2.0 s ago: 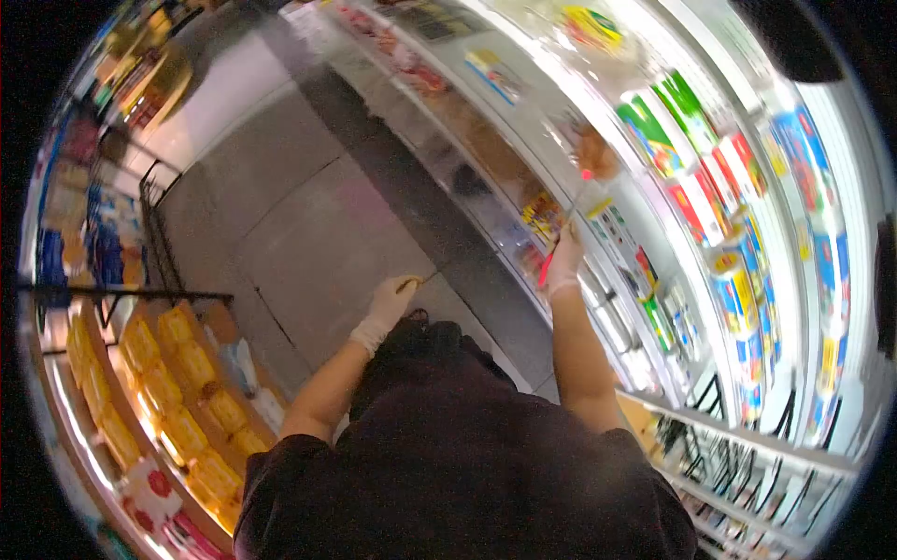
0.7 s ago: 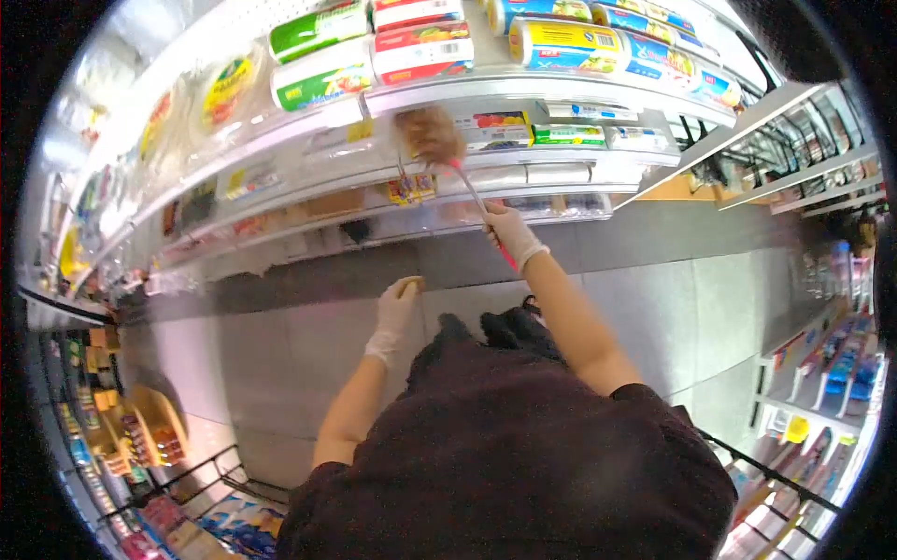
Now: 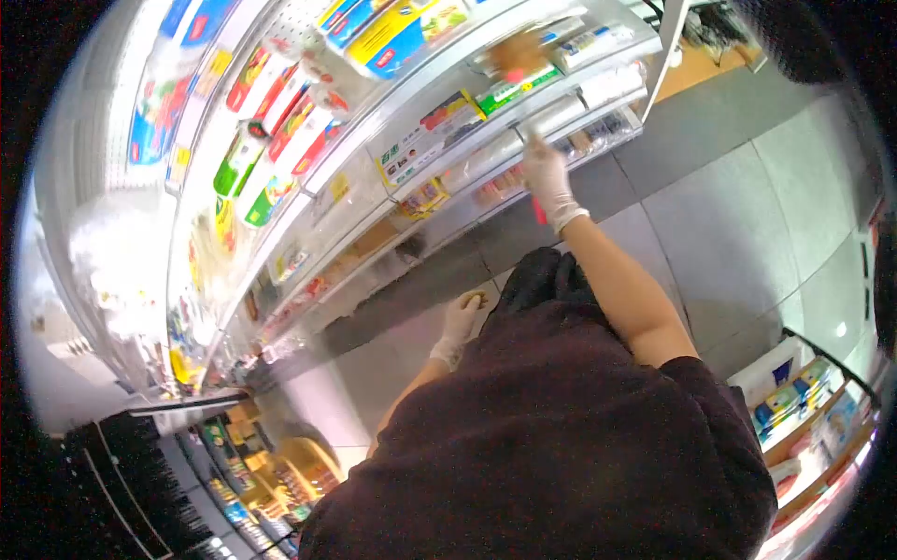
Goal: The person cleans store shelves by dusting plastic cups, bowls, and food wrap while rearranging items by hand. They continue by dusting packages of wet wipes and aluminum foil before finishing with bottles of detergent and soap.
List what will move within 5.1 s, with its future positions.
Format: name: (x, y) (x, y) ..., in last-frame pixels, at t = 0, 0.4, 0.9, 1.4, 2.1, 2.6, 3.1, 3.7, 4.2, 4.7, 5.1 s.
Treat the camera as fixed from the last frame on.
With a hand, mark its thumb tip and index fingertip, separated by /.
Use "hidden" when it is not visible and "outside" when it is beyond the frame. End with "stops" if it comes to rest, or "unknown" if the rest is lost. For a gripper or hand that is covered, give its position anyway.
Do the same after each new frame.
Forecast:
brown feather duster with red handle: (517, 63) (586, 34) (615, 13) (598, 25) (601, 54) (519, 135) (567, 194) (449, 307) (419, 286) (364, 251) (395, 286)
left hand: (477, 296)/(483, 291) (500, 273)/(502, 270) (527, 266)/(526, 264) (531, 281)/(526, 280) (536, 276)/(533, 274) (538, 301)/(537, 302) (549, 379)/(552, 377) (538, 401)/(545, 396) (575, 429)/(581, 426) (463, 404)/(472, 396) (513, 382)/(519, 384)
right hand: (513, 152)/(515, 132) (563, 129)/(565, 113) (608, 75)/(600, 73) (609, 110)/(607, 98) (651, 170)/(647, 155) (632, 211)/(625, 196) (649, 282)/(646, 265) (531, 306)/(530, 302) (504, 304)/(507, 298) (435, 252)/(427, 253) (432, 272)/(433, 266)

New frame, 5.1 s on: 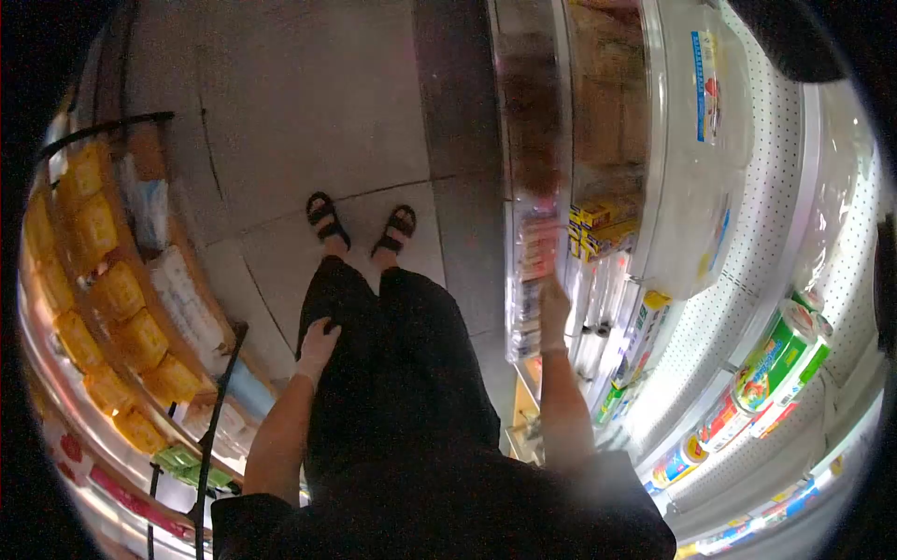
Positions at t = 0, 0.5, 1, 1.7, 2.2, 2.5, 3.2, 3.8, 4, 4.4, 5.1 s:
brown feather duster with red handle: (535, 161) (513, 125) (365, 158) (521, 255) (544, 242) (541, 336) (534, 336) (536, 321) (510, 318) (510, 375) hidden
left hand: (336, 327)/(325, 316) (305, 308)/(303, 304) (311, 303)/(313, 301) (323, 305)/(325, 306) (321, 297)/(319, 296) (290, 313)/(280, 295) (342, 357)/(327, 326) (362, 360)/(345, 331) (355, 356)/(338, 326) (369, 362)/(348, 336) (578, 495)/(595, 475)
right hand: (540, 284)/(542, 274) (529, 244)/(539, 230) (471, 210)/(471, 202) (501, 318)/(492, 327) (494, 298)/(488, 293) (497, 331)/(490, 323) (489, 353)/(486, 349) (494, 351)/(492, 344) (485, 355)/(486, 348) (465, 381)/(461, 378) (468, 345)/(466, 339)

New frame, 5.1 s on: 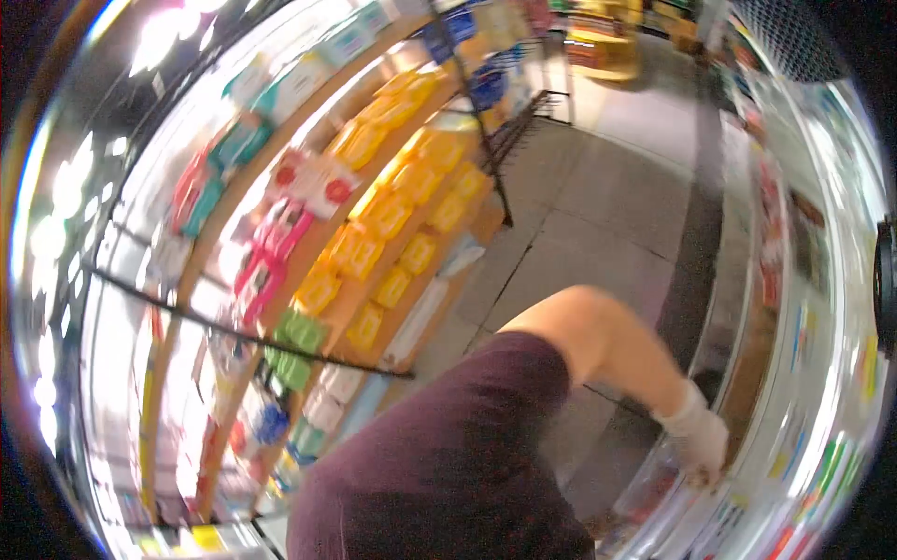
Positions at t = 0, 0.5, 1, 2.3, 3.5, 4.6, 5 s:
brown feather duster with red handle: hidden hidden hidden (479, 74) (456, 199) (276, 200) (268, 211)
left hand: (689, 485)/(700, 482) (780, 374)/(778, 363) (808, 235)/(801, 228) outside (440, 185)/(422, 193) (411, 361)/(400, 367) (355, 346)/(349, 358)
right hand: (594, 475)/(593, 474) (625, 404)/(624, 404) (669, 341)/(669, 344) (557, 114)/(547, 115) (498, 117)/(498, 125) (363, 183)/(359, 189) (344, 180)/(340, 186)

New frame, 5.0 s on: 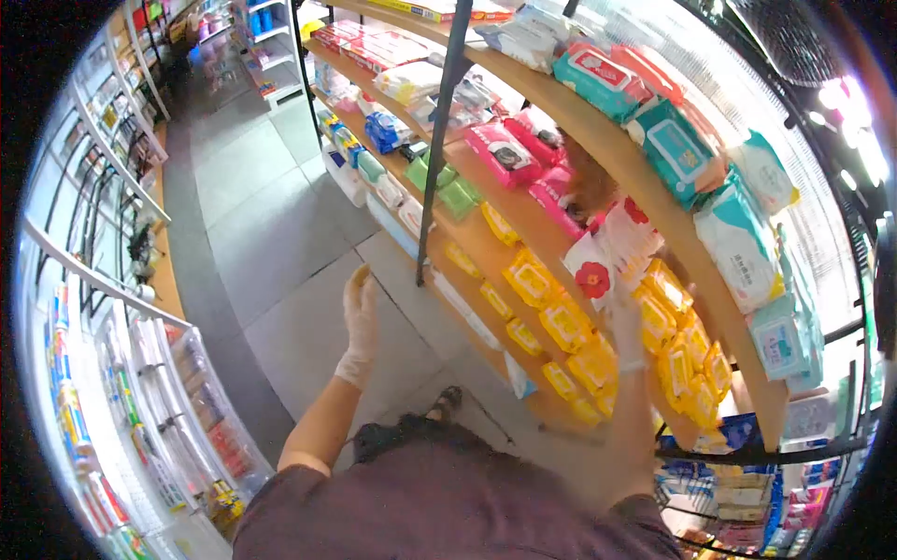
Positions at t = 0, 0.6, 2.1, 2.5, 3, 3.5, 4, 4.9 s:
brown feather duster with red handle: (590, 185) (583, 80) (840, 344) (830, 317) (801, 454) (770, 470) (816, 420) (692, 157)
left hand: (369, 281)/(366, 267) (465, 143)/(453, 105) (684, 161)/(702, 110) (699, 222)/(726, 177) (698, 218)/(724, 177) (701, 213)/(721, 169) (700, 213)/(720, 167) (489, 144)/(499, 159)
right hand: (603, 301)/(599, 291) (629, 303)/(637, 275) (708, 519)/(741, 501) (764, 484)/(783, 466) (702, 541)/(718, 533) outside (708, 549)/(720, 540) (616, 365)/(639, 347)

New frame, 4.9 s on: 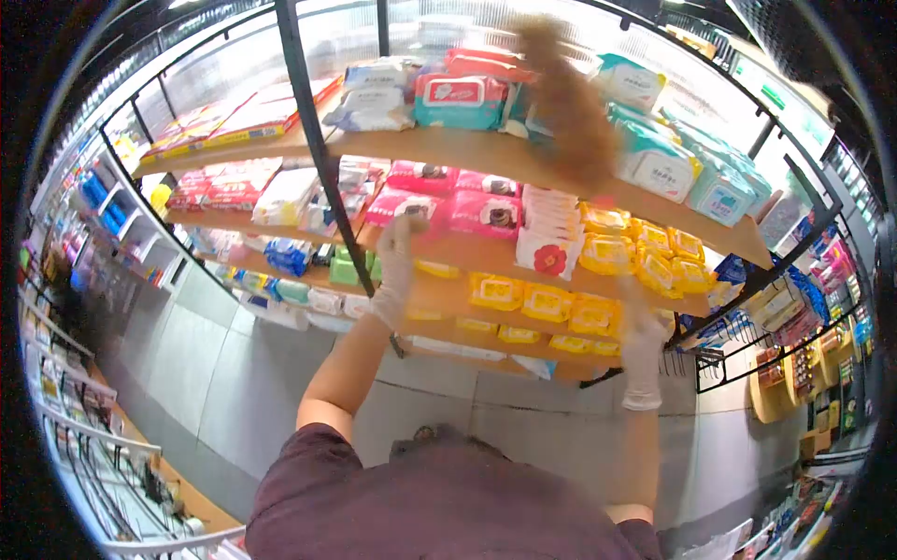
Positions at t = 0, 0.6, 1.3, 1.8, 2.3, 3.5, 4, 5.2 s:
brown feather duster with red handle: (575, 123) (655, 262) (500, 299) (303, 429) (199, 383) (153, 141) (137, 159) (164, 145)
left hand: (410, 225)/(424, 231) (384, 312)/(389, 310) (426, 377)/(422, 374) (279, 509)/(286, 510) (270, 506)/(271, 508) (125, 182)/(127, 175) (132, 172)/(136, 168) (146, 164)/(144, 152)
right hand: (622, 318)/(628, 293) (630, 371)/(629, 364) (547, 371)/(546, 365) (366, 408)/(375, 408) (240, 376)/(250, 377) (116, 259)/(124, 244) (114, 207)/(118, 195) (148, 202)/(157, 195)

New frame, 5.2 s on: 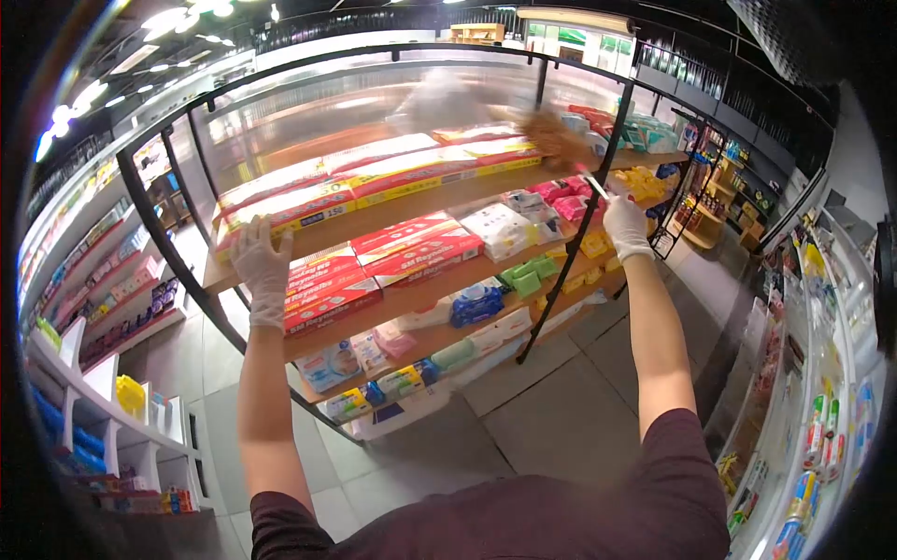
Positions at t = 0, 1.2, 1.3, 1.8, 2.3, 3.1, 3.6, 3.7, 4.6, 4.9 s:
brown feather duster with red handle: (561, 146) (548, 241) (547, 225) (405, 263) (359, 298) (581, 239) (515, 257) (499, 312) (519, 310) (498, 325)
left hand: (286, 233)/(265, 215) (283, 254)/(264, 230) (305, 301)/(285, 274) (309, 350)/(277, 328) (313, 352)/(282, 328) (360, 443)/(342, 425) (424, 473)/(411, 463) (422, 479)/(410, 469) (389, 361)/(376, 342) (408, 352)/(393, 329)
right hand: (605, 196)/(602, 190) (583, 350)/(580, 337) (564, 320)/(562, 308) (463, 348)/(455, 333) (458, 381)/(452, 371) (571, 315)/(572, 303) (577, 347)/(573, 337) (571, 391)/(564, 386) (528, 387)/(530, 386) (510, 404)/(512, 400)

